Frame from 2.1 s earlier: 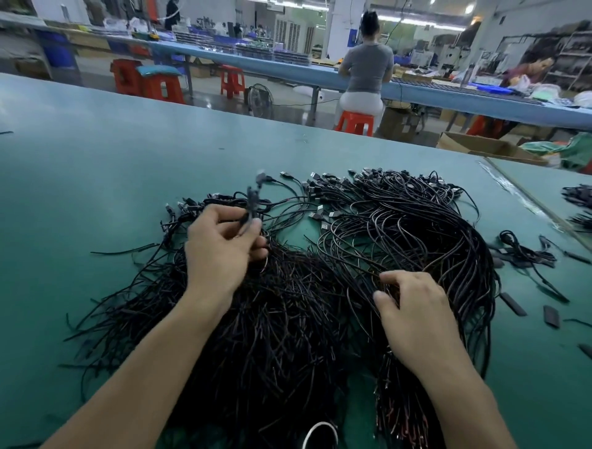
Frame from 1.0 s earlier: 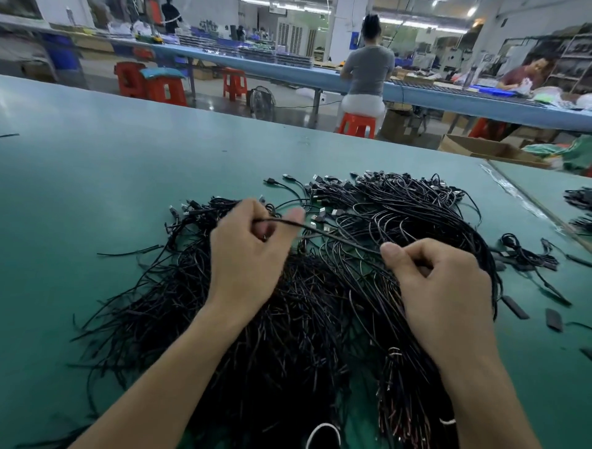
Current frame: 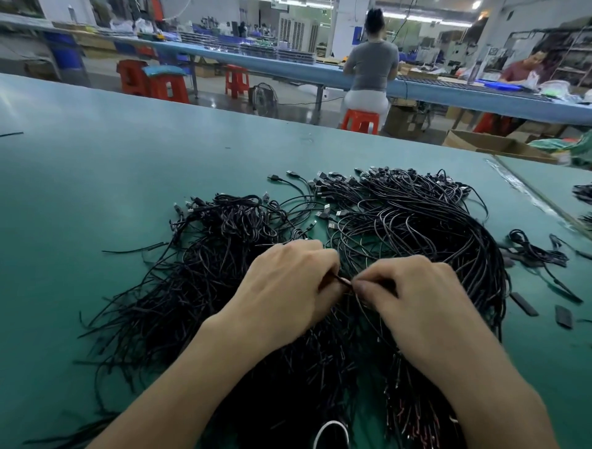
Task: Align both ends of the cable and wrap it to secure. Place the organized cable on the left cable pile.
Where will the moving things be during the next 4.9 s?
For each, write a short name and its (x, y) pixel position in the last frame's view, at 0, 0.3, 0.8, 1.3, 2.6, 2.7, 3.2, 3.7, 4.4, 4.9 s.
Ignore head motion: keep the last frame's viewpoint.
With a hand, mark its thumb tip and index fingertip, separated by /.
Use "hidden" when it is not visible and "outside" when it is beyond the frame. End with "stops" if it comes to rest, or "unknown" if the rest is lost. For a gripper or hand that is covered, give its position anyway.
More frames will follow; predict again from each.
black USB cable: (345, 280) (355, 262) (355, 265) (310, 290) (359, 275) (347, 282) (294, 242) (321, 285) (336, 290) (299, 240)
left hand: (350, 274)/(331, 280) (338, 253)/(326, 263) (359, 253)/(313, 288) (313, 192)/(348, 219) (361, 244)/(364, 322) (367, 239)/(354, 315) (311, 208)/(332, 228) (355, 234)/(314, 287) (347, 237)/(372, 287) (299, 207)/(303, 259)
right hand: (351, 277)/(347, 279) (398, 283)/(398, 294) (360, 262)/(344, 235) (318, 279)/(306, 294) (365, 249)/(365, 260) (367, 246)/(366, 255) (316, 286)/(315, 311) (343, 265)/(351, 270) (335, 251)/(353, 262) (306, 335)/(330, 339)

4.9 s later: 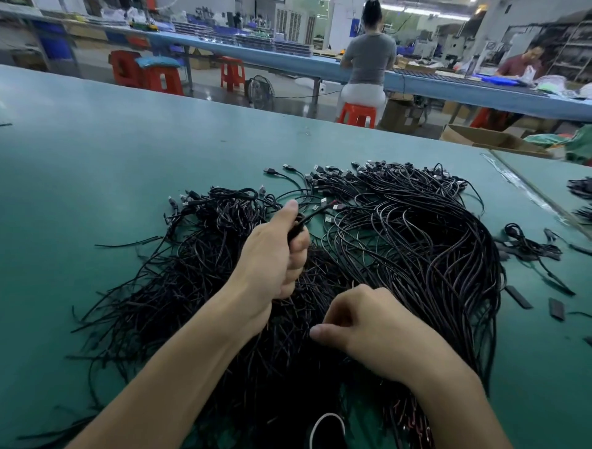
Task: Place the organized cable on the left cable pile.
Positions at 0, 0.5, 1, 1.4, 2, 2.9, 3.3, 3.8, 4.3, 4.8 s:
black USB cable: (295, 233) (292, 231) (334, 257) (303, 225) (307, 282) (328, 290) (314, 224) (320, 262) (348, 221) (326, 251)
black twist tie: hidden (326, 288) (308, 222) (305, 238) (293, 238) (325, 276) (325, 230) (342, 235) (359, 240) (341, 239)
left hand: (295, 200)/(300, 253) (287, 194)/(298, 257) (341, 209)/(352, 236) (278, 179)/(343, 213) (329, 213)/(326, 278) (364, 336)/(361, 313) (308, 178)/(351, 212) (337, 220)/(340, 250) (357, 251)/(339, 194) (336, 244)/(334, 231)
right hand: (303, 329)/(326, 333) (323, 281)/(327, 286) (358, 214)/(361, 212) (315, 252)/(310, 244) (319, 262)/(316, 263) (327, 273)/(326, 278) (321, 234)/(313, 242) (316, 244)/(307, 260) (356, 235)/(348, 246) (334, 243)/(326, 255)

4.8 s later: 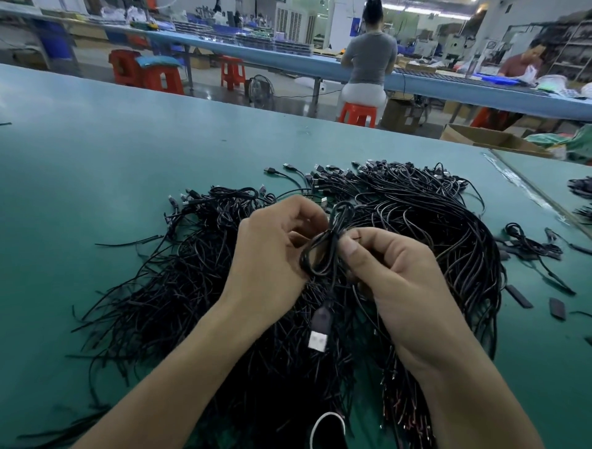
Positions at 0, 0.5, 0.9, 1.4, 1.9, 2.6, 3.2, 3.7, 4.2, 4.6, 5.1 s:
black USB cable: (327, 250) (361, 247) (349, 227) (334, 242) (338, 239) (343, 235) (237, 200) stops
black USB cable: hidden hidden hidden hidden hidden hidden hidden (364, 251) (319, 237) (319, 226) (330, 262)
left hand: (337, 243)/(335, 230) (355, 234)/(336, 218) (352, 249)/(349, 242) (316, 226)/(342, 223) (313, 182)/(355, 223) (337, 245)/(334, 262) (255, 210)/(235, 205) (324, 252)/(326, 239) (307, 220)/(300, 235) (312, 218)/(285, 254) (361, 262)/(311, 278)
right hand: (336, 241)/(327, 254) (350, 237)/(343, 249) (353, 234)/(346, 245) (345, 236)/(340, 245) (339, 243)/(333, 243) (348, 236)/(342, 242) (367, 271)/(373, 251) (371, 248)/(367, 248) (343, 235)/(355, 269) (380, 277)/(383, 234) (351, 242)/(338, 255)

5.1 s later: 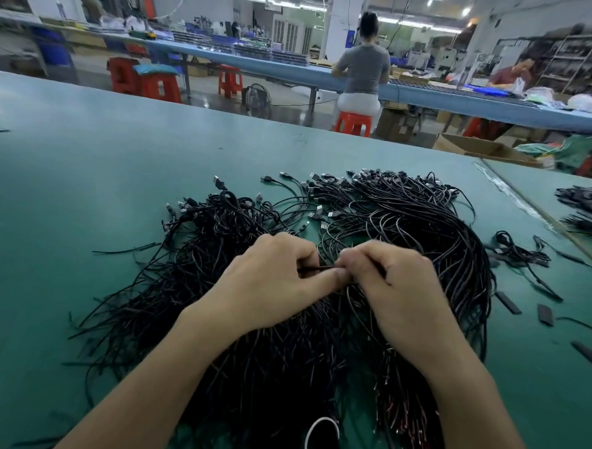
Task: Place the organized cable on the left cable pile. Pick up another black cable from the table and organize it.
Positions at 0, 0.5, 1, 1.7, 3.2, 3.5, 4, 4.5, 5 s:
black USB cable: (324, 268) (312, 296) (313, 271) (311, 266) (280, 268) (327, 286) (329, 280) (320, 279) (320, 275)
left hand: (354, 268)/(305, 284) (326, 193)/(349, 234) (289, 209)/(316, 243) (338, 216)/(322, 295) (279, 192)/(310, 206) (347, 241)/(333, 323) (344, 240)/(300, 290) (338, 232)/(309, 278) (327, 229)/(347, 269)
right hand: (344, 249)/(332, 261) (322, 251)/(326, 292) (335, 267)/(336, 287) (357, 240)/(347, 249) (297, 291)/(289, 301) (326, 271)/(335, 285) (346, 255)/(353, 264) (331, 247)/(342, 255) (342, 246)/(345, 248)

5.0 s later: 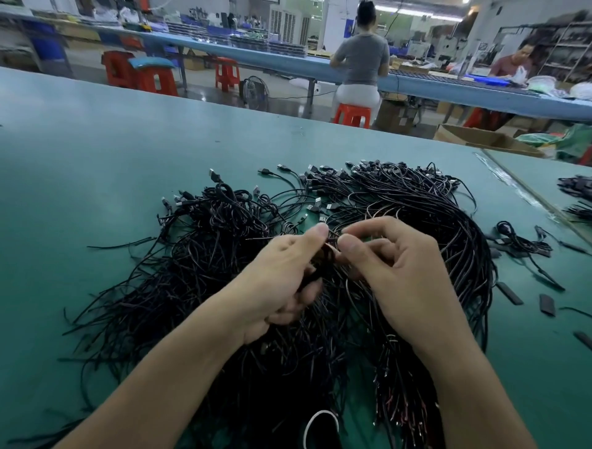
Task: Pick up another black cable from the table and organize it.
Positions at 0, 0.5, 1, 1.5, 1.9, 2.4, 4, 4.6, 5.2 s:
black USB cable: (317, 268) (273, 223) (278, 225) (290, 228) (299, 238) (336, 264) (319, 299) (319, 314) (307, 281)
black twist tie: hidden hidden hidden (318, 274) (316, 260) (325, 223) (314, 274) (310, 296) (322, 256)
left hand: (324, 221)/(345, 262) (273, 194)/(275, 247) (272, 189)/(279, 253) (296, 198)/(288, 241) (308, 206)/(290, 227) (340, 215)/(366, 246) (359, 341)/(349, 311) (358, 363)/(342, 340) (324, 242)/(331, 265)
right hand: (339, 238)/(343, 240) (292, 313)/(305, 321) (299, 300)/(300, 307) (320, 267)/(315, 277) (325, 246)/(321, 225) (340, 254)/(342, 238) (320, 287)/(319, 283) (306, 295)/(307, 302) (327, 255)/(322, 253)

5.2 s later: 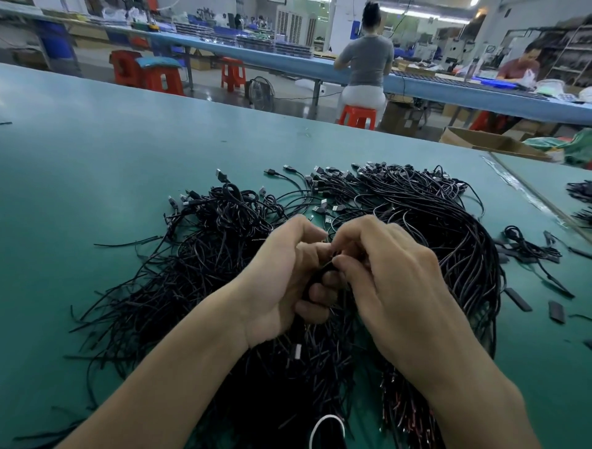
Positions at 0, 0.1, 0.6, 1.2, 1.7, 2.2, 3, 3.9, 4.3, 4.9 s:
black USB cable: (316, 282) (315, 283) (316, 227) (353, 215) (334, 243) (360, 243) (326, 242) (343, 242) (259, 221) (248, 201)
black twist tie: (331, 257) (327, 252) (327, 236) hidden hidden hidden hidden hidden hidden hidden
left hand: (333, 244)/(340, 268) (326, 225)/(338, 262) (306, 181)/(340, 224) (368, 251)/(343, 212) (313, 223)/(345, 218) (366, 257)/(355, 246) (306, 203)/(332, 201) (352, 261)/(343, 265) (266, 213)/(264, 220) (273, 222)/(253, 187)
right hand: (336, 257)/(332, 255) (337, 250)/(327, 247) (314, 238)/(345, 247) (365, 224)/(400, 237) (336, 244)/(366, 251) (359, 235)/(388, 251) (339, 242)/(364, 249) (354, 238)/(382, 254) (378, 266)/(377, 250) (370, 276)/(382, 266)

